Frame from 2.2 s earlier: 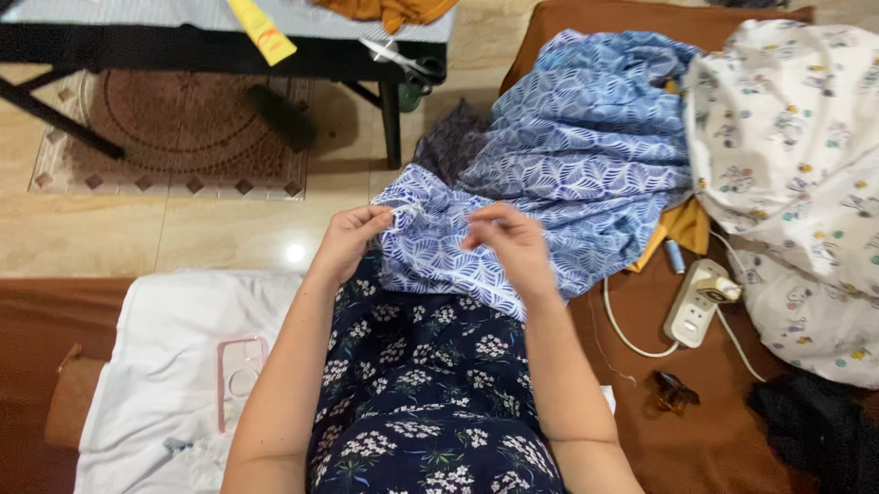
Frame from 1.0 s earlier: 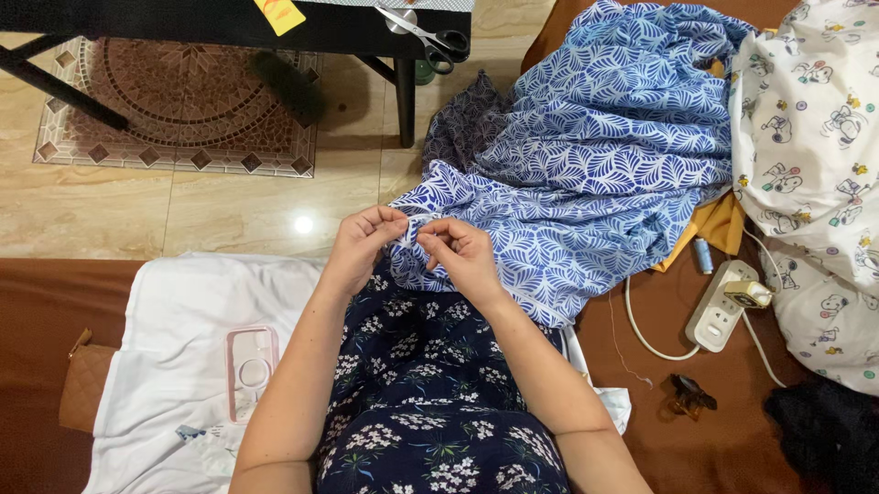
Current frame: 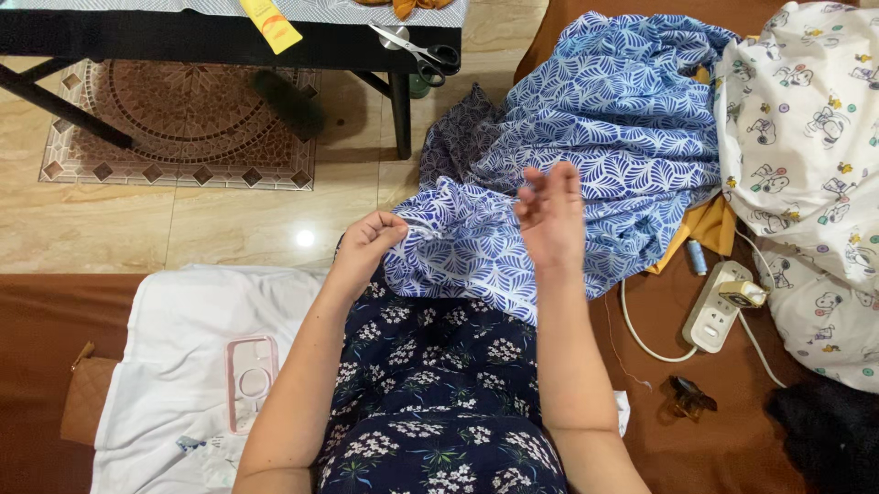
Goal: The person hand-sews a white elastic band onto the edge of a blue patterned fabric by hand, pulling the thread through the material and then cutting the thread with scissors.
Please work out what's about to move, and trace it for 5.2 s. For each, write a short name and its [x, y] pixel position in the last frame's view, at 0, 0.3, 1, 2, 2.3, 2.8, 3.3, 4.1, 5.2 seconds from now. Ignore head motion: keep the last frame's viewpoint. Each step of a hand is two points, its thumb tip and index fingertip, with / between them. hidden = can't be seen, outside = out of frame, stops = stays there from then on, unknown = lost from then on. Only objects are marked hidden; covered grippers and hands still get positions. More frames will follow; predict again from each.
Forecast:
blue leaf-patterned fabric garment: [566, 151] [543, 196] [556, 199] [564, 198] [560, 187] [554, 189] [554, 188] [557, 189] [559, 193]
sewing needle with thread: [527, 181] [577, 166] [435, 235] [693, 190] [504, 224] [404, 231] [403, 230] [405, 230] [480, 182]
left hand: [402, 230]/[406, 229] [400, 228]/[404, 226] [402, 226]/[407, 225] [395, 187]/[397, 187] [397, 205]/[404, 200] [388, 221]/[382, 194] [389, 220]/[378, 193] [389, 219]/[386, 197] [407, 227]/[412, 226]
right hand: [560, 173]/[558, 172] [597, 169]/[592, 165] [441, 235]/[451, 207] [694, 197]/[693, 197] [511, 218]/[510, 214] [411, 237]/[408, 234] [410, 236]/[408, 234] [411, 234]/[409, 231] [495, 178]/[490, 178]

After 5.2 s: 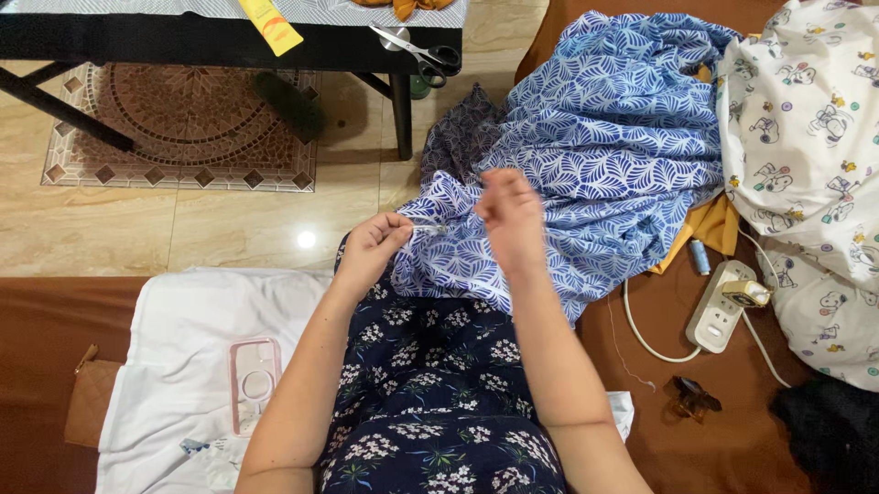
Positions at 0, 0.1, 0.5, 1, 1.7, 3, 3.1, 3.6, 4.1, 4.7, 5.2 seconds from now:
blue leaf-patterned fabric garment: [560, 195] [584, 188] [559, 185] [560, 196] [555, 198] [564, 188] stops
sewing needle with thread: [481, 184] [518, 177] [482, 220] [429, 243] [449, 221] [408, 238] [408, 238] [409, 238] [409, 237] [412, 237] [420, 222]
left hand: [408, 230]/[412, 228] [403, 229]/[409, 228] [400, 224]/[406, 224] [405, 225]/[411, 224] [401, 209]/[405, 207] [397, 223]/[382, 192] [396, 224]/[382, 192] [396, 224]/[382, 193] [396, 224]/[386, 198] [394, 222]/[384, 202] [410, 228]/[395, 200]
right hand: [496, 180]/[490, 180] [548, 167]/[540, 169] [489, 209]/[495, 196] [429, 247]/[444, 217] [467, 219]/[466, 218] [417, 245]/[414, 238] [416, 245]/[413, 238] [416, 245]/[413, 237] [418, 243]/[415, 235] [418, 242]/[415, 235] [425, 234]/[432, 221]

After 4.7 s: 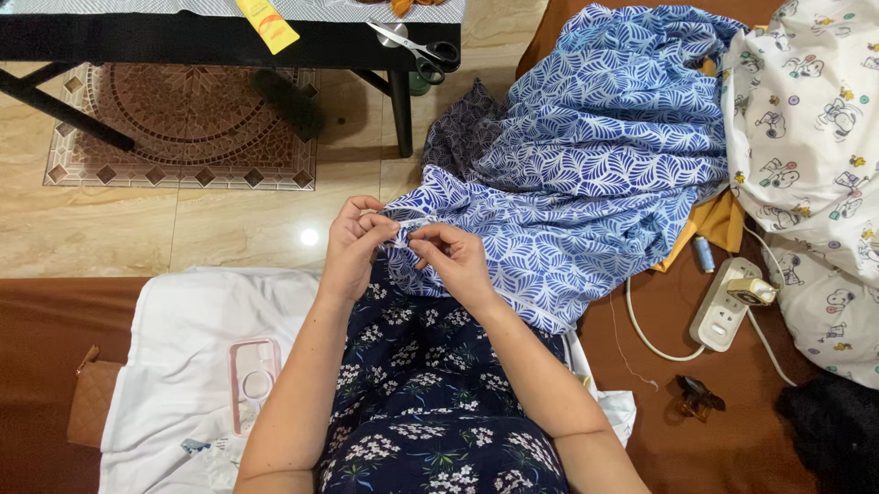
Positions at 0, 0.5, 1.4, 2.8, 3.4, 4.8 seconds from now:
sewing needle with thread: [408, 240] [416, 225] [447, 238] [674, 189] [405, 231] [391, 232]
left hand: [390, 225]/[380, 205] [406, 231]/[391, 203] [395, 226]/[381, 197] [371, 192]/[372, 190] [369, 216]/[374, 210] [375, 222]/[380, 214]
right hand: [415, 245]/[411, 238] [421, 237]/[428, 224] [454, 234]/[455, 214] [679, 196]/[684, 191] [413, 234]/[409, 228] [397, 238]/[395, 234]

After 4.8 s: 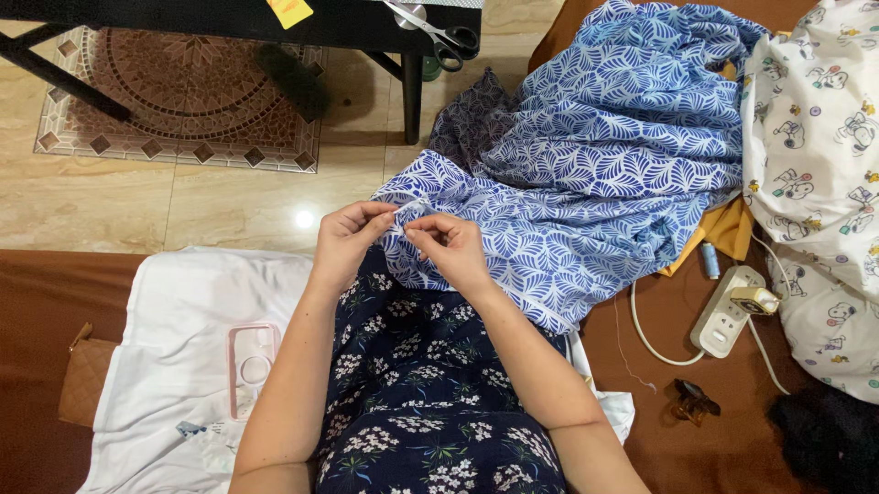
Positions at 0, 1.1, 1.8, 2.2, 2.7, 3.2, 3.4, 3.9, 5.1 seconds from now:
blue leaf-patterned fabric garment: [570, 192] [571, 190] [567, 187] [569, 190] [572, 196] [586, 166] [565, 205] [563, 197] [567, 190]
sewing needle with thread: [404, 228] [415, 219] [471, 219] [433, 244] [449, 224] [546, 201] [666, 202] [608, 212] [403, 235]
left hand: [388, 216]/[393, 208] [416, 228]/[404, 199] [408, 226]/[395, 194] [409, 227]/[395, 194] [409, 229]/[399, 210] [418, 215]/[422, 201] [420, 200]/[423, 190] [396, 216]/[389, 183] [385, 228]/[366, 186]
right hand: [409, 234]/[408, 230] [421, 225]/[425, 211] [479, 211]/[481, 193] [435, 247]/[450, 209] [461, 219]/[459, 206] [549, 202]/[549, 200] [663, 204]/[668, 202] [648, 217]/[651, 214] [412, 241]/[412, 236]

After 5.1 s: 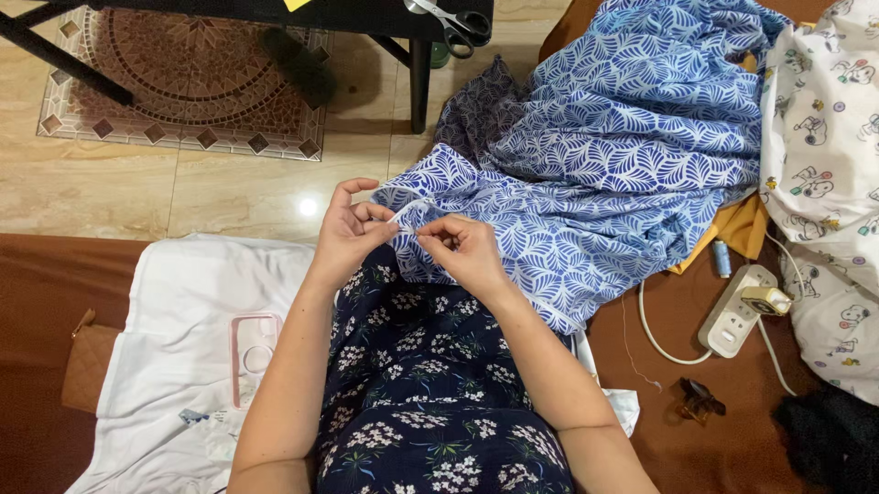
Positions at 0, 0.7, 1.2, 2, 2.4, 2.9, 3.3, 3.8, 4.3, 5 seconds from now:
sewing needle with thread: [412, 233] [411, 236] [458, 214] [522, 254] [472, 247] [441, 241] [421, 237] stops
left hand: [394, 226]/[375, 183] [387, 236]/[370, 183] [404, 228]/[390, 179] [412, 264]/[427, 222] [444, 260]/[442, 255] [413, 222]/[419, 220] [404, 221]/[411, 222] [408, 229]/[414, 225] [404, 221]/[409, 225] [407, 221]/[412, 226]
right hand: [421, 240]/[421, 234] [421, 242]/[420, 239] [462, 223]/[463, 224] [533, 257]/[527, 258] [478, 253]/[477, 252] [449, 242]/[447, 236] [430, 243]/[430, 239] stops

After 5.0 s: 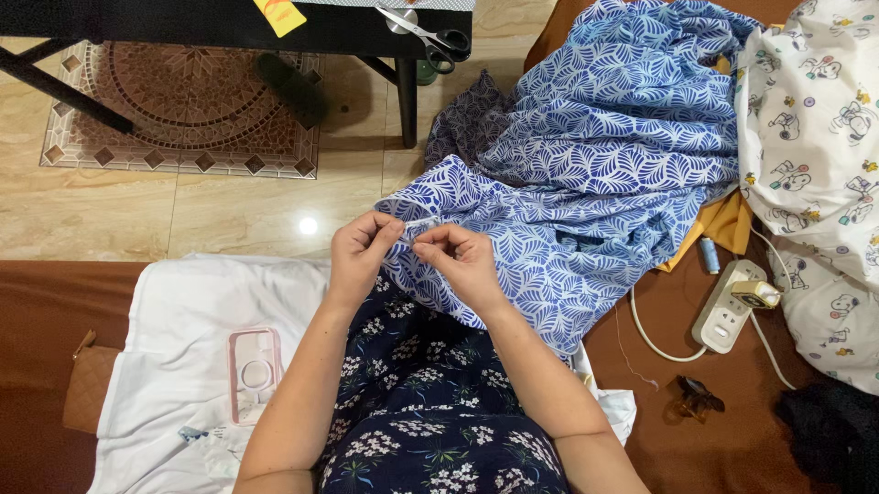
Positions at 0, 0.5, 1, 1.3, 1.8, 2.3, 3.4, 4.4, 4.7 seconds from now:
blue leaf-patterned fabric garment: [569, 192] [569, 193] [575, 196] [538, 194] [569, 194] stops
sewing needle with thread: [411, 243] [436, 222] [503, 189] [566, 183] [446, 248] [443, 244] [659, 201] [413, 242] [412, 241]
left hand: [397, 226]/[402, 231] [415, 231]/[417, 231] [414, 233]/[420, 236] [409, 228]/[416, 234] [401, 218]/[410, 220] [400, 220]/[409, 223] [404, 204]/[402, 213] [396, 223]/[402, 223] [395, 227]/[397, 224]
right hand: [420, 249]/[419, 243] [441, 232]/[444, 216] [528, 174]/[517, 175] [596, 169]/[585, 172] [445, 253]/[456, 229] [444, 247]/[455, 224] [681, 205]/[689, 197] [421, 250]/[419, 243] [421, 249]/[419, 244]

